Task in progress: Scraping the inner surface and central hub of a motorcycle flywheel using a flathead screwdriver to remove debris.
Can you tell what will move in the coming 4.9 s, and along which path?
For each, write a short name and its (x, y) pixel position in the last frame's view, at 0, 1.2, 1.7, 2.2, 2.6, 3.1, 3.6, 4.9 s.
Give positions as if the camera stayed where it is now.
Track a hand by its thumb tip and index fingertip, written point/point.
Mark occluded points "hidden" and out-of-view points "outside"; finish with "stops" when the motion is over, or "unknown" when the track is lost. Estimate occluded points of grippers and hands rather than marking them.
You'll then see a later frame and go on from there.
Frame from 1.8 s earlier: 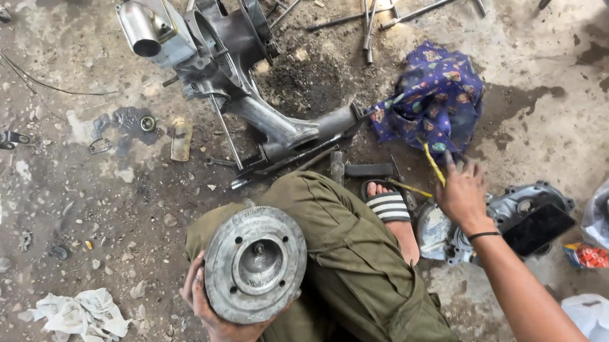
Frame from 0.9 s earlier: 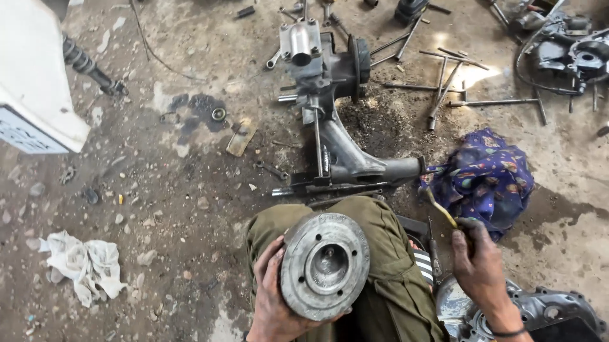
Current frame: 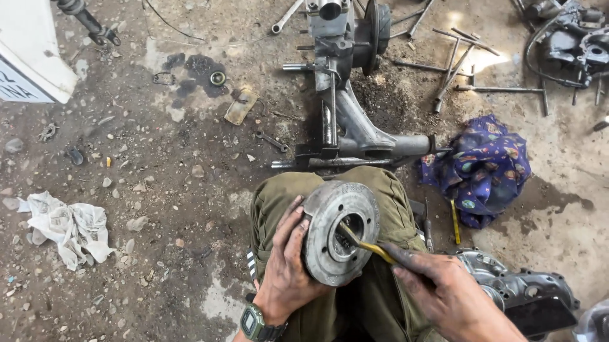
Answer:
round finned metal engine part (flywheel): (341, 234) (343, 221) (344, 217) (345, 219) (348, 224) (346, 224) (344, 225) (358, 238)
yellow-handled wire brush: (381, 253) (373, 250) (365, 234) (364, 237) (380, 237) (383, 239) (385, 238) (409, 258)
left hand: (352, 271)/(301, 227) (349, 269)/(303, 197) (350, 267)/(302, 196) (350, 267)/(302, 197) (350, 268)/(306, 206) (351, 270)/(303, 205) (351, 271)/(303, 207) (347, 259)/(338, 242)
right hand: (397, 277)/(384, 244) (405, 279)/(383, 245) (402, 262)/(375, 231) (405, 262)/(371, 229) (413, 269)/(383, 229) (416, 277)/(386, 229) (411, 256)/(400, 241) (428, 307)/(394, 252)

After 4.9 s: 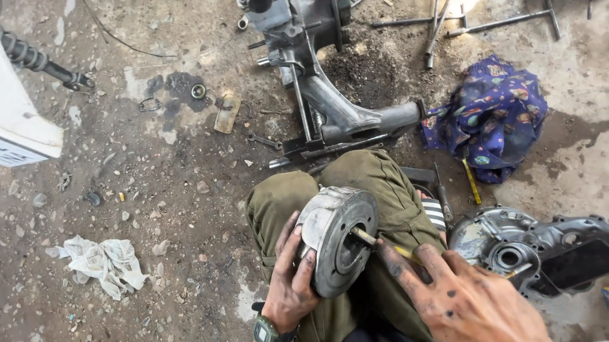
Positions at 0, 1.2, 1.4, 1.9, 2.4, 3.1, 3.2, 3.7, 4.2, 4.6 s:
round finned metal engine part (flywheel): (338, 240) (344, 261) (345, 264) (344, 268) (349, 266) (357, 268) stops
yellow-handled wire brush: (398, 250) (395, 266) (392, 276) (407, 267) (412, 256) (409, 275) (402, 278) (400, 280) stops
left hand: (335, 262)/(311, 254) (356, 297)/(322, 255) (349, 294)/(331, 274) (352, 309)/(336, 299) (362, 309)/(350, 302) (379, 317)/(363, 298) (378, 315)/(366, 303) (376, 315)/(367, 307) (376, 316)/(362, 302) (371, 317)/(361, 304)
right hand: (429, 296)/(384, 244) (386, 284)/(370, 252) (387, 289)/(370, 262) (391, 284)/(373, 263) (397, 278)/(378, 256) (390, 276)/(389, 274) (381, 278)/(385, 284) (380, 281)/(390, 283) (379, 277)/(388, 277) (378, 279)/(379, 278)

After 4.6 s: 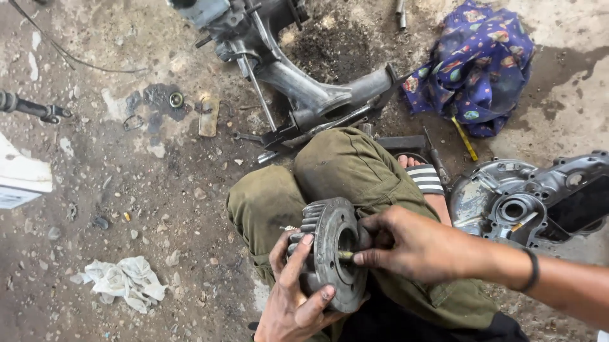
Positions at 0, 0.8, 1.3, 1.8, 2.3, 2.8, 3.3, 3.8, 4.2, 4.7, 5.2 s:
round finned metal engine part (flywheel): (331, 254) (329, 248) (329, 251) (330, 255) (321, 250) (322, 241) (327, 245) (329, 250) (331, 238) (338, 244) (336, 244)
yellow-handled wire brush: (371, 256) (398, 218) (398, 217) (396, 224) (386, 221) (389, 212) (367, 242) (366, 251) (398, 211) (403, 233) (372, 238)
left hand: (352, 296)/(329, 288) (359, 292)/(316, 281) (358, 296)/(310, 277) (360, 297)/(314, 276) (358, 299)/(304, 269) (357, 295)/(303, 263) (357, 296)/(309, 262) (358, 301)/(309, 263) (361, 297)/(305, 255) (342, 284)/(315, 257) (361, 299)/(322, 259)
right hand: (352, 258)/(354, 257) (369, 237)/(359, 241) (369, 235)/(361, 233) (361, 242)/(361, 236) (356, 246)/(349, 241) (364, 235)/(363, 233) (354, 247)/(354, 246) (351, 251)/(357, 250) (366, 240)/(353, 227) (373, 246)/(364, 236) (361, 243)/(366, 235)

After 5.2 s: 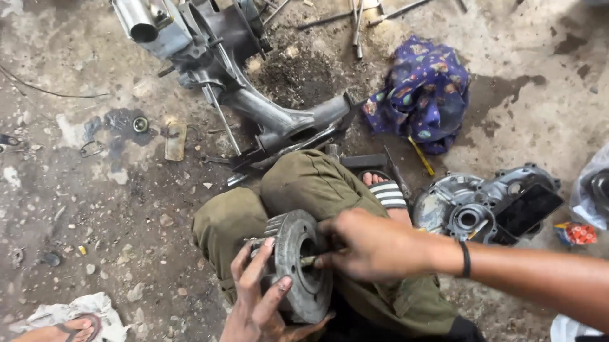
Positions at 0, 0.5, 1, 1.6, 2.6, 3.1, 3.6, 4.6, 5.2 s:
round finned metal engine part (flywheel): (297, 266) (285, 275) (275, 273) (279, 272) (290, 272) (275, 269) (269, 262) (262, 266) (235, 253)
yellow-handled wire brush: (333, 257) (333, 256) (343, 234) (345, 230) (356, 238) (354, 245) (390, 229) (347, 239) (339, 219)
left hand: (324, 319)/(282, 282) (323, 321)/(270, 285) (314, 323)/(252, 271) (316, 320)/(257, 274) (323, 317)/(272, 290) (304, 322)/(229, 268) (248, 309)/(234, 262) (285, 316)/(214, 280) (214, 250)/(200, 216)
right hand: (322, 264)/(327, 256) (321, 262)/(320, 255) (315, 256)/(306, 239) (321, 254)/(311, 245) (334, 257)/(315, 232) (337, 255)/(349, 249) (389, 236)/(385, 221) (338, 246)/(337, 225) (324, 230)/(316, 216)

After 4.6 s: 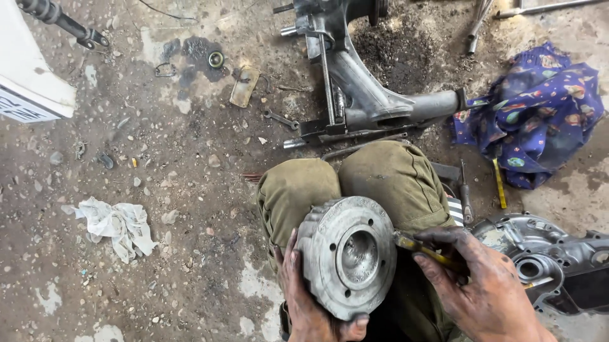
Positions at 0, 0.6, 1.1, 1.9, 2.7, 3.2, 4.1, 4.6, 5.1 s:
round finned metal engine part (flywheel): (347, 256) (342, 240) (332, 240) (335, 236) (336, 232) (338, 237) (348, 236) stops
yellow-handled wire brush: (436, 256) (464, 241) (413, 229) (398, 248) (403, 244) (398, 249) (387, 255) (388, 261) (390, 251)
left hand: (362, 320)/(292, 252) (327, 230)/(312, 185) (341, 197)/(325, 194) (354, 212)/(332, 195) (355, 213)/(328, 197) (354, 208)/(327, 197) (362, 223)/(341, 195) (360, 227)/(342, 198) (363, 220)/(344, 193)
right hand: (422, 261)/(427, 237) (438, 245)/(434, 226) (394, 239)/(375, 211) (380, 248)/(380, 240) (382, 247)/(386, 240) (378, 245)/(377, 237) (371, 253)/(380, 253) (370, 257)/(377, 259) (373, 248)/(376, 246)

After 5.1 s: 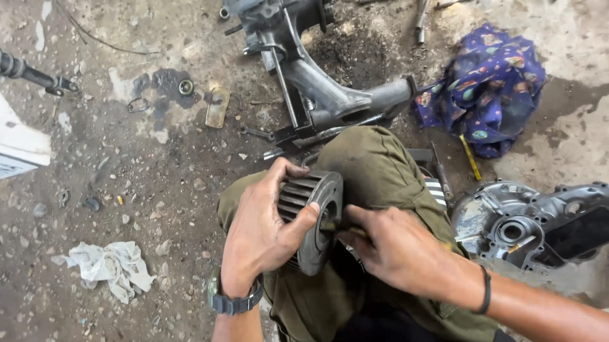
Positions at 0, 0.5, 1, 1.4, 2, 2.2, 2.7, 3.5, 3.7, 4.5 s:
round finned metal engine part (flywheel): (314, 220) (315, 220) (317, 224) (319, 221) (327, 217) (325, 215) (330, 214) (329, 215) (331, 221) (324, 220)
yellow-handled wire brush: (362, 233) (374, 226) (377, 236) (389, 227) (384, 238) (358, 230) (380, 246) (360, 242) (380, 243) (420, 196)
left hand: (318, 202)/(305, 184) (318, 206)/(305, 186) (320, 209)/(306, 186) (324, 209)/(310, 187) (326, 207)/(314, 183) (324, 204)/(311, 181) (323, 201)/(315, 175) (331, 212)/(313, 185) (337, 217)/(315, 188) (313, 184)/(316, 183)
right hand: (346, 232)/(349, 230) (354, 233)/(347, 223) (348, 237)/(346, 230) (368, 243)/(344, 217) (363, 242)/(353, 231) (333, 225)/(338, 231) (376, 255)/(370, 236) (361, 258)/(351, 242) (362, 260)/(347, 234) (401, 211)/(400, 204)

